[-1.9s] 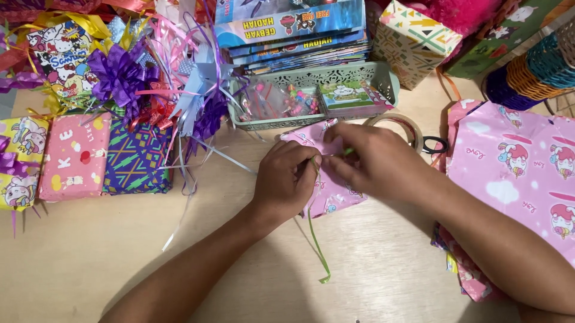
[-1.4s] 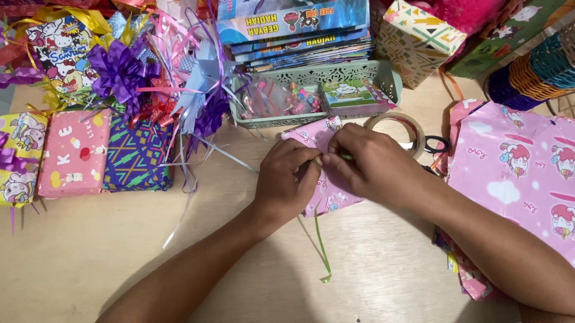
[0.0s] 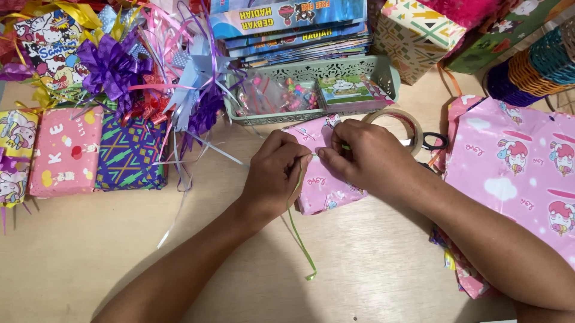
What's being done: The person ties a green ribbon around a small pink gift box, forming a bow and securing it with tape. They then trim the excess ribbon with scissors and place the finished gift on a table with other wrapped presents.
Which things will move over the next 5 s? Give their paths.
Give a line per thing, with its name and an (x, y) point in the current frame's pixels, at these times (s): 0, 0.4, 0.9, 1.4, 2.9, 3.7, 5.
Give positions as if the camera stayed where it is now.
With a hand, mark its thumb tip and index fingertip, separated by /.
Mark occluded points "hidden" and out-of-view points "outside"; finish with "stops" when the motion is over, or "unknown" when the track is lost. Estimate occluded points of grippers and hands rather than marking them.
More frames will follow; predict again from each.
green ribbon with bow: (312, 157) (314, 157) (313, 156) (313, 157) (319, 154) (328, 146) (318, 140)
left hand: (306, 155)/(308, 158) (310, 154)/(315, 156) (312, 152)/(317, 155) (310, 151)/(315, 154) (323, 156)/(321, 152) (316, 150)/(316, 164) (314, 156)/(316, 156)
right hand: (325, 152)/(340, 155) (326, 152)/(339, 156) (327, 151)/(338, 156) (328, 149)/(338, 155) (322, 152)/(341, 148) (372, 115)/(399, 124) (318, 147)/(322, 146)

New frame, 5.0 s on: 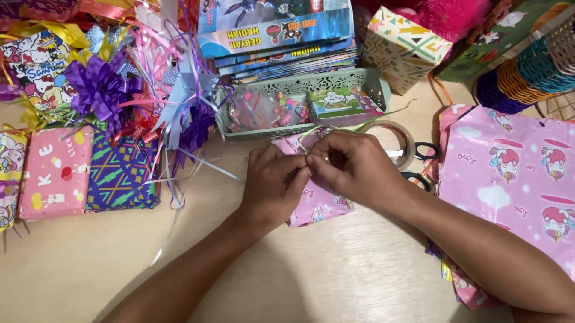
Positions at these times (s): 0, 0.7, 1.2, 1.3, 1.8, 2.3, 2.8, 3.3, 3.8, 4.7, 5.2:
green ribbon with bow: (310, 155) (311, 163) (313, 167) (311, 167) (313, 168) (313, 165) (313, 166) (311, 168) (310, 167) (311, 168) (306, 172)
left hand: (306, 171)/(309, 170) (303, 166)/(309, 167) (303, 173)/(306, 167) (303, 171)/(303, 163) (314, 181)/(308, 171) (305, 176)/(306, 172) (300, 186)/(303, 183) stops
right hand: (309, 163)/(314, 163) (312, 173)/(311, 163) (320, 175)/(322, 176) (320, 173)/(322, 177) (317, 171)/(319, 176) (317, 167)/(320, 164) (325, 163)/(327, 163) (323, 169)/(322, 171) (318, 168)/(326, 171) (320, 165)/(327, 163) (316, 169)/(321, 173)

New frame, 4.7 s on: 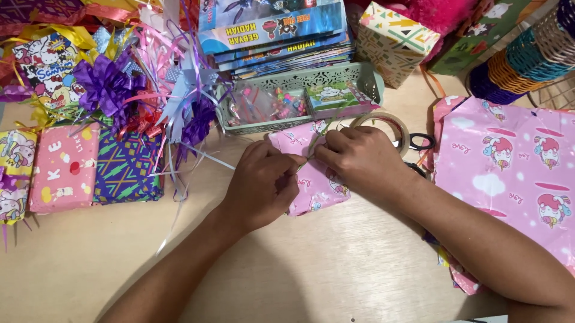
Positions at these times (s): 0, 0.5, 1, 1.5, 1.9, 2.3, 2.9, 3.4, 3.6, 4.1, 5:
green ribbon with bow: (307, 159) (302, 162) (300, 160) (299, 162) (297, 159) (299, 158) (297, 154) stops
left hand: (295, 178)/(298, 173) (296, 174)/(296, 172) (285, 166)/(287, 151) (274, 169)/(281, 149) (273, 163)/(274, 143) (275, 173)/(281, 163) (301, 160)/(299, 158) (301, 157)/(297, 157) (301, 158)/(298, 157) (301, 159)/(300, 156) (303, 160)/(301, 153)
right hand: (316, 155)/(323, 154) (311, 158)/(316, 163) (312, 156)/(310, 160) (312, 156)/(303, 156) (310, 155)/(305, 158) (307, 156)/(306, 157) (307, 157)/(307, 157) (308, 160)/(307, 158) (307, 160)/(306, 159) (307, 159)/(309, 156) (314, 155)/(302, 154)

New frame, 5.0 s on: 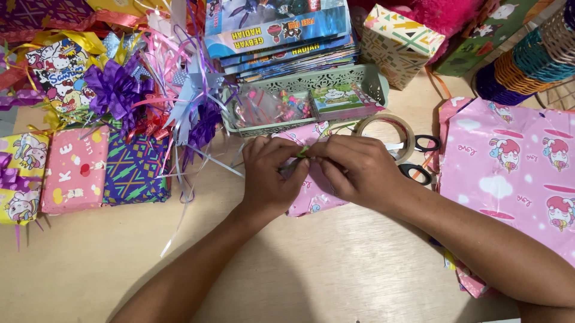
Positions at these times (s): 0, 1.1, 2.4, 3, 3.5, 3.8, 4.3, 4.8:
right hand: (319, 156)/(306, 156) (332, 153)/(326, 152) (311, 158)/(311, 156) (303, 165)/(305, 161) (313, 154)/(313, 146) (306, 155)/(303, 154) (312, 162)/(313, 160) (312, 156)/(311, 163)

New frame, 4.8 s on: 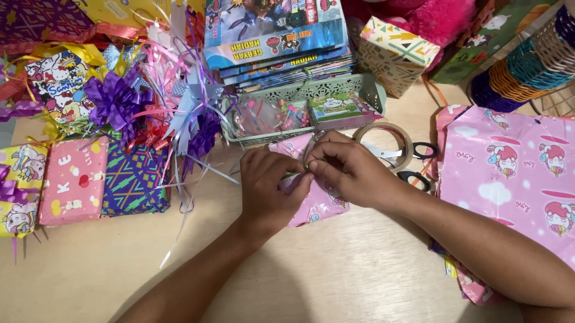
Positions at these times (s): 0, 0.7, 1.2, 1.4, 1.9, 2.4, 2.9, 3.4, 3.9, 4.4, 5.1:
left hand: (309, 174)/(302, 170) (303, 173)/(300, 173) (301, 178)/(299, 176) (294, 181)/(293, 181) (292, 186)/(292, 183) (294, 182)/(293, 178) (287, 181)/(293, 176) (280, 183)/(286, 180) (275, 180)/(285, 179) (274, 182)/(280, 176) (278, 175)/(283, 173)
right hand: (311, 165)/(311, 172) (306, 169)/(310, 170) (308, 170)/(310, 170) (317, 162)/(319, 165) (325, 163)/(328, 163) (325, 168)/(330, 164) (329, 169)/(331, 164) (328, 171)/(330, 165) (328, 169)/(330, 166) (330, 166)/(330, 167) (345, 172)/(342, 177)

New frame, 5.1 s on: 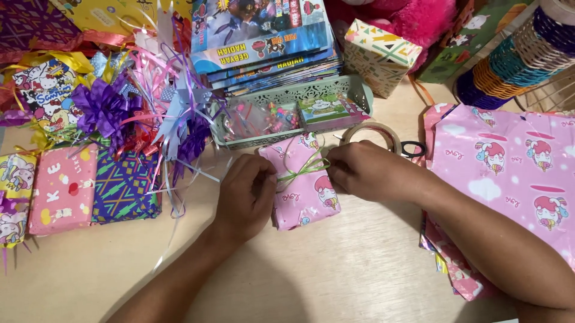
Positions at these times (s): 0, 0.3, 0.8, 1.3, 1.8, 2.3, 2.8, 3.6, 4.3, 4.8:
small pink wrapped gift box: (298, 181) (295, 182) (285, 179) (282, 175) (291, 171) (295, 185) (277, 204) (90, 187) (38, 194) (43, 196)
green ribbon with bow: (296, 174) (289, 177) (293, 177) (284, 177) (291, 174) (293, 186) (275, 202) (86, 183) (32, 185) (36, 187)
left hand: (268, 176)/(273, 174) (265, 170)/(271, 171) (285, 187)/(282, 161) (261, 186)/(266, 155) (267, 174)/(260, 142) (270, 180)/(260, 138) (250, 197)/(254, 145) (37, 190)/(1, 148) (8, 189)/outside (29, 192)/outside
right hand: (334, 172)/(332, 176) (327, 179)/(328, 178) (309, 170)/(297, 151) (304, 172)/(315, 161) (308, 169)/(320, 156) (316, 186)/(302, 128) (300, 201)/(270, 142) (110, 174)/(136, 123) (55, 182)/(82, 159) (63, 202)/(88, 168)

